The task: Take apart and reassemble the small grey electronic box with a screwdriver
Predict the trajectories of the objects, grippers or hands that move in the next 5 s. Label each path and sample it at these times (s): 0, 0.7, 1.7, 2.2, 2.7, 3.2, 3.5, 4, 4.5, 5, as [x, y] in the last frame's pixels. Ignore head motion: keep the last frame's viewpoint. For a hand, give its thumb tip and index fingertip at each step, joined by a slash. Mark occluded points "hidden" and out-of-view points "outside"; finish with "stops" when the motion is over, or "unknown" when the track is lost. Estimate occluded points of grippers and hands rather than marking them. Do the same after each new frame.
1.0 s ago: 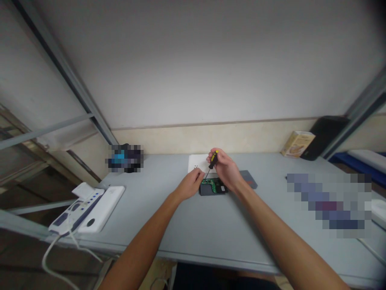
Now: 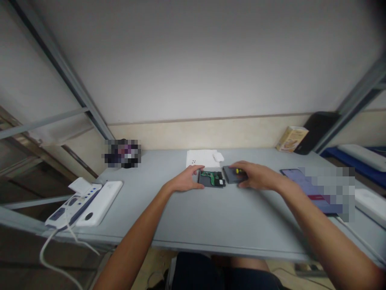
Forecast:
black and yellow screwdriver: [240, 171] [231, 179] [213, 155] [215, 154] [214, 156] [214, 156] [214, 156] [219, 153] [240, 145] [244, 143]
grey box cover with red lettering: [233, 175] [223, 179] [216, 177] [216, 177] [216, 177] [216, 177] [216, 177] [216, 177] [215, 177] [215, 171]
left hand: [205, 188]/[206, 167] [212, 191]/[209, 169] [193, 162]/[195, 159] [193, 163]/[193, 158] [193, 163]/[195, 163] [193, 161]/[194, 162] [194, 161]/[194, 162] [198, 163]/[197, 164] [210, 195]/[211, 172] [208, 174]/[209, 176]
right hand: [243, 183]/[229, 166] [230, 188]/[217, 173] [215, 151]/[214, 154] [220, 147]/[216, 153] [220, 147]/[215, 154] [220, 147]/[215, 153] [220, 147]/[216, 153] [222, 145]/[220, 150] [249, 134]/[244, 141] [257, 131]/[253, 137]

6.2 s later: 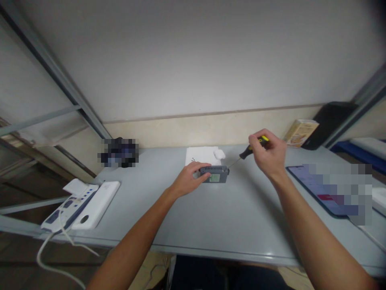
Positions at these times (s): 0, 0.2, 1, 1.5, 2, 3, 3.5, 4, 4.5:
black and yellow screwdriver: [247, 152] [242, 148] [238, 148] [239, 149] [238, 149] [216, 153] stops
left hand: [210, 174]/[212, 167] [210, 175]/[213, 167] [211, 175]/[216, 168] [211, 175]/[216, 168] [207, 170]/[210, 160] [190, 163]/[192, 158] [193, 162]/[194, 160] [195, 164]/[197, 165] [194, 162]/[195, 162]
right hand: [250, 136]/[251, 143] [241, 137]/[241, 129] [245, 136]/[240, 136] [243, 133]/[240, 135] [243, 136]/[242, 144] [221, 147]/[217, 151] [222, 146]/[217, 151] stops

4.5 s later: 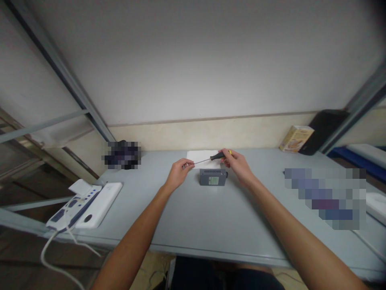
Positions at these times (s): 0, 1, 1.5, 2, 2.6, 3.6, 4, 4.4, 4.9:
black and yellow screwdriver: [216, 156] [216, 156] [215, 158] [217, 156] [229, 154] [224, 157] [213, 153] [204, 153] [229, 151]
left hand: [194, 165]/[195, 165] [195, 165]/[195, 166] [196, 167]/[194, 168] [198, 165]/[197, 164] [201, 172]/[203, 172] stops
right hand: [222, 148]/[218, 153] [222, 148]/[218, 154] [221, 149]/[216, 154] [223, 148]/[218, 153] [238, 141]/[232, 148] [228, 145]/[223, 148] [219, 148]/[214, 138] [206, 147]/[202, 140] [236, 138]/[232, 145]

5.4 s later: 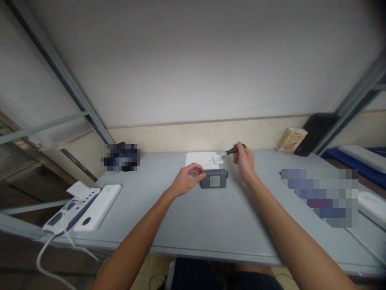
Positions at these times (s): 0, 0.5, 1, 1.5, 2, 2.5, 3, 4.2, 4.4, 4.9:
black and yellow screwdriver: [230, 151] [227, 153] [228, 153] [226, 155] [212, 157] [212, 157] [211, 157] [237, 150] stops
grey box cover with red lettering: [213, 172] [214, 179] [214, 186] [211, 178] stops
left hand: [206, 175]/[203, 172] [205, 177]/[204, 175] [208, 189]/[208, 174] [204, 174]/[206, 177] [195, 164]/[197, 176] [188, 165]/[190, 164] [191, 166]/[192, 166] [202, 170]/[204, 163] [206, 175]/[206, 167] [205, 176]/[206, 169]
right hand: [238, 140]/[234, 147] [234, 142]/[232, 150] [234, 142]/[233, 150] [231, 144]/[229, 151] [218, 150]/[213, 153] [219, 150]/[214, 153] [219, 148]/[213, 152] [247, 136]/[239, 144] stops

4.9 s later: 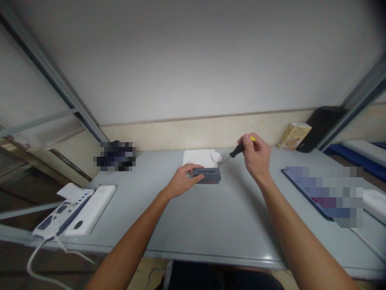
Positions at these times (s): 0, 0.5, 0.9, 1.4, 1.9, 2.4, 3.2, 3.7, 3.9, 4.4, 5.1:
black and yellow screwdriver: [236, 151] [231, 149] [233, 150] [209, 155] [208, 155] [208, 156] [212, 151] [219, 152] [218, 153] [205, 151] [227, 155]
left hand: [203, 176]/[204, 169] [204, 177]/[204, 170] [204, 177]/[205, 170] [181, 158]/[184, 158] [184, 165]/[185, 161] [186, 164]/[187, 164] [189, 162]/[191, 160] [193, 166]/[197, 169] [195, 169]/[198, 170] stops
right hand: [244, 135]/[238, 144] [239, 138]/[227, 132] [237, 136]/[233, 144] [216, 149]/[213, 152] [215, 149]/[210, 151] [215, 149]/[209, 150] [221, 144]/[214, 147] [228, 140]/[221, 145] [226, 141]/[220, 146] [208, 144]/[204, 131] [231, 144]/[230, 152]

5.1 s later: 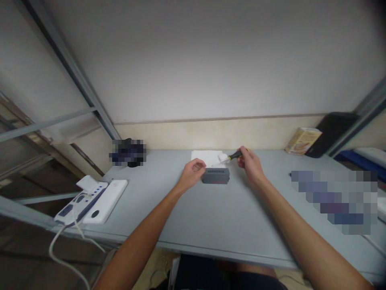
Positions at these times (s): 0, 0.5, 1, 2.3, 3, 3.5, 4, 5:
black and yellow screwdriver: [235, 155] [243, 155] [229, 170] [232, 162] [242, 170] [240, 173] [240, 173] [255, 161]
left hand: [206, 169]/[205, 167] [209, 174]/[208, 172] [208, 175]/[211, 171] [207, 171]/[207, 173] [206, 170]/[208, 166] [209, 174]/[211, 166] [199, 168]/[202, 165] [214, 172]/[216, 176]
right hand: [240, 145]/[237, 153] [249, 145]/[247, 153] [226, 159]/[228, 164] [239, 150]/[237, 155] [238, 158]/[241, 168] [236, 161]/[238, 170] [237, 161]/[240, 170] [268, 143]/[260, 153]

